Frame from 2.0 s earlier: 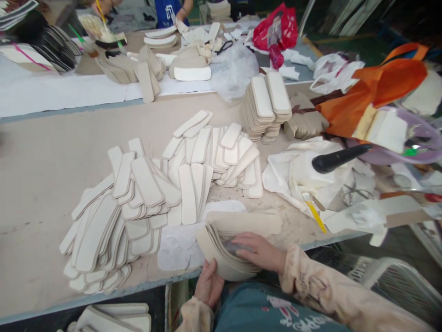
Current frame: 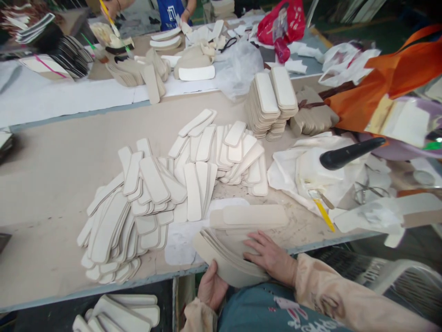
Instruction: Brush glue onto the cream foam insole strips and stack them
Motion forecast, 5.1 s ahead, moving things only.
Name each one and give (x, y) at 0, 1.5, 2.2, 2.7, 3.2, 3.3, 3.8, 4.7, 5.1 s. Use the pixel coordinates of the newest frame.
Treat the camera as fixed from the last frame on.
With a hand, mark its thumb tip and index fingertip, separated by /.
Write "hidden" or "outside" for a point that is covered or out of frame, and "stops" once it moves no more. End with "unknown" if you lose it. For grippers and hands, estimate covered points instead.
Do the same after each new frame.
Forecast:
stack of beige insole strips: (229, 262) (250, 249) (253, 251) (254, 253) stops
beige insole strip: (254, 215) (254, 215) (248, 218) (244, 220) (244, 224) (245, 224) (245, 229) (253, 224) (251, 226)
left hand: (215, 259)/(222, 247) (247, 254)/(252, 248) (243, 254)/(245, 250) (243, 256)/(251, 243) (246, 258)/(250, 249) stops
right hand: (254, 260)/(243, 258) (267, 253)/(257, 242) (263, 230)/(257, 231) (259, 225)/(252, 210) (263, 229)/(260, 230) (263, 231)/(260, 231) (264, 232)/(254, 224) (271, 237)/(259, 224) (268, 231)/(255, 215)

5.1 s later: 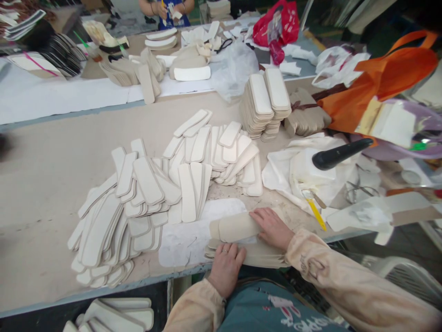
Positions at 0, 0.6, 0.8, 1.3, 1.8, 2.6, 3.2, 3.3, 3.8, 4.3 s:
stack of beige insole strips: (250, 255) (250, 254) (250, 254) (250, 254) (249, 248) (250, 249) (247, 250) (248, 247) (254, 245) (253, 241)
left hand: (240, 260)/(244, 251) (240, 259)/(245, 250) (241, 258)/(245, 250) (241, 259)/(245, 248) (238, 253)/(244, 239) (240, 256)/(245, 244) (238, 255)/(243, 242) (238, 255)/(243, 240) (240, 256)/(243, 240) (242, 259)/(238, 243)
right hand: (262, 231)/(250, 216) (263, 234)/(254, 221) (264, 234)/(250, 218) (259, 234)/(251, 225) (252, 226)/(243, 214) (260, 212)/(252, 212) (255, 240)/(250, 234) (260, 254)/(251, 230) (279, 249)/(281, 228) (266, 250)/(268, 218)

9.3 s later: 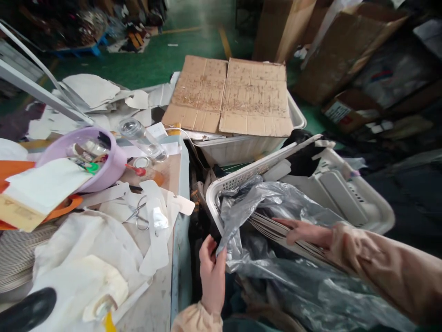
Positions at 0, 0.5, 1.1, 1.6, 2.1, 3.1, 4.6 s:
bundle of long beige insole strips: (287, 236) (270, 283) outside hidden hidden outside hidden
gray plastic bag: (283, 231) (319, 253) hidden hidden hidden hidden hidden
left hand: (221, 250)/(211, 238) outside/(264, 277) unknown
right hand: (286, 229)/(271, 220) (310, 328)/(275, 261) outside unknown

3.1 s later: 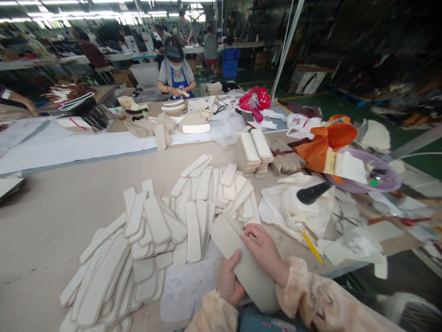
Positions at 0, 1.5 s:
bundle of long beige insole strips: (247, 263) (243, 252)
left hand: (239, 249)/(239, 239) (227, 241)/(229, 234)
right hand: (245, 234)/(245, 238) (246, 259)/(243, 223)

